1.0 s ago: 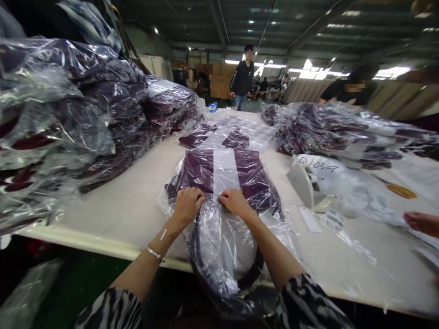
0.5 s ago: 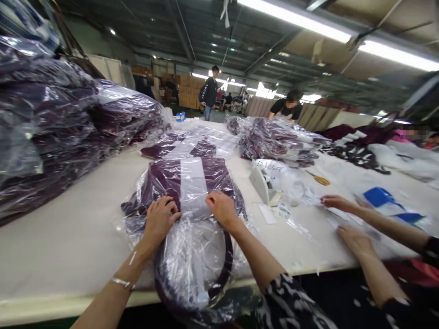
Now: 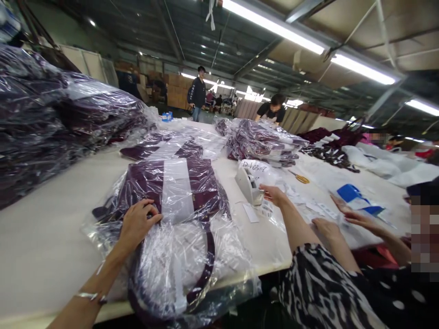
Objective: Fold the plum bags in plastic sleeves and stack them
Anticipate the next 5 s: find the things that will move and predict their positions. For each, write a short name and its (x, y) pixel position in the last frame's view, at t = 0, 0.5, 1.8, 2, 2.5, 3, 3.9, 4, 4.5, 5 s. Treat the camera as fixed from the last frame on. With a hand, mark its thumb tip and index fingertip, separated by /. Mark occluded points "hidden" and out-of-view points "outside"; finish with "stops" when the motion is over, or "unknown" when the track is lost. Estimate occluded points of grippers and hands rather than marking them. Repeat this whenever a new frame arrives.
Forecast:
plum handbag in clear plastic sleeve: (176, 205) (181, 205) (172, 201) (174, 204) (169, 205) (156, 210) (141, 224) (140, 224) (136, 222) (136, 219)
left hand: (161, 213)/(156, 217) (162, 216)/(160, 217) (161, 219)/(158, 218) (153, 215)/(147, 206) (125, 193)/(124, 176) outside outside outside outside outside/(111, 327)
right hand: (259, 186)/(261, 188) (265, 195)/(269, 197) (172, 218)/(183, 216) (194, 199)/(200, 198) (204, 204)/(209, 208) (193, 295)/(201, 303) (160, 317)/(147, 307) (157, 318)/(149, 325) (145, 257)/(154, 254) (162, 282)/(165, 277)

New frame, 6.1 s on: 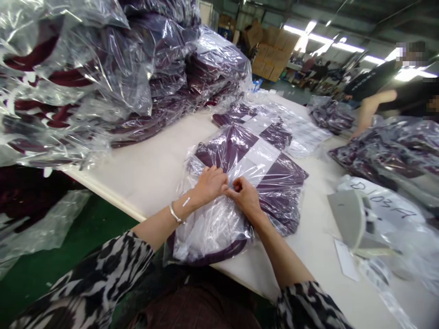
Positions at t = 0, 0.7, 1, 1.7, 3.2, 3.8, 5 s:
right hand: (227, 188)/(234, 187) (256, 207)/(260, 206) (400, 236)/(392, 233) (407, 235)/(404, 239) (233, 191)/(239, 182) (332, 187)/(329, 183) (371, 248)/(374, 257)

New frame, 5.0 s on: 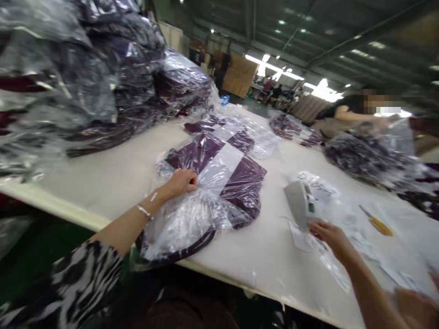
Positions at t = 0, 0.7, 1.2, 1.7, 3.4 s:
plum handbag in clear plastic sleeve: (211, 185) (204, 181) (206, 180) (208, 179) (218, 134)
left hand: (192, 186)/(193, 186) (189, 188)/(194, 168) (189, 188)/(192, 168) (175, 165)/(172, 151) unknown
right hand: (305, 218)/(308, 225) (195, 192)/(197, 188) (193, 187)/(195, 162) (196, 189)/(205, 161) (241, 154)/(239, 148)

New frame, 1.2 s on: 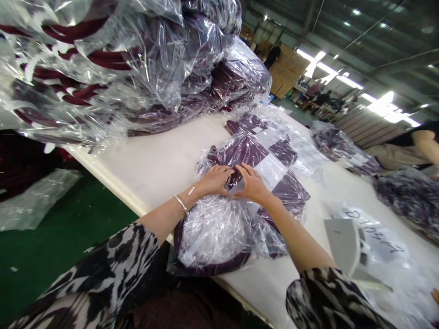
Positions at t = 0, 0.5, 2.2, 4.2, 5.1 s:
plum handbag in clear plastic sleeve: (248, 192) (243, 188) (258, 145) (256, 131) (256, 131)
left hand: (227, 194)/(234, 173) (219, 166)/(218, 150) unknown
right hand: (232, 194)/(238, 167) (234, 197)/(248, 168) (286, 170)/(285, 163) (295, 173)/(310, 169) (309, 159)/(308, 161)

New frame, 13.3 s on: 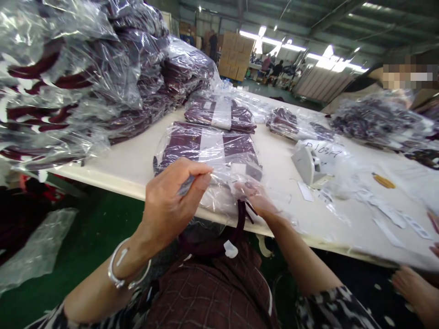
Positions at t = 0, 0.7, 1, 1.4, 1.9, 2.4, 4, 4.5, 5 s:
plum handbag in clear plastic sleeve: (211, 166) (213, 159) (210, 160) (213, 159) (215, 160) (210, 160) (215, 155) (213, 168) (212, 165)
left hand: (206, 172)/(210, 174) (257, 227)/(264, 225) (239, 182)/(235, 180) (237, 182)/(237, 178) (230, 143)/(224, 130) unknown
right hand: (236, 184)/(232, 187) (246, 167)/(240, 176) (242, 172)/(237, 176) (240, 184)/(239, 185) (242, 172)/(242, 174) (252, 151)/(250, 151) unknown

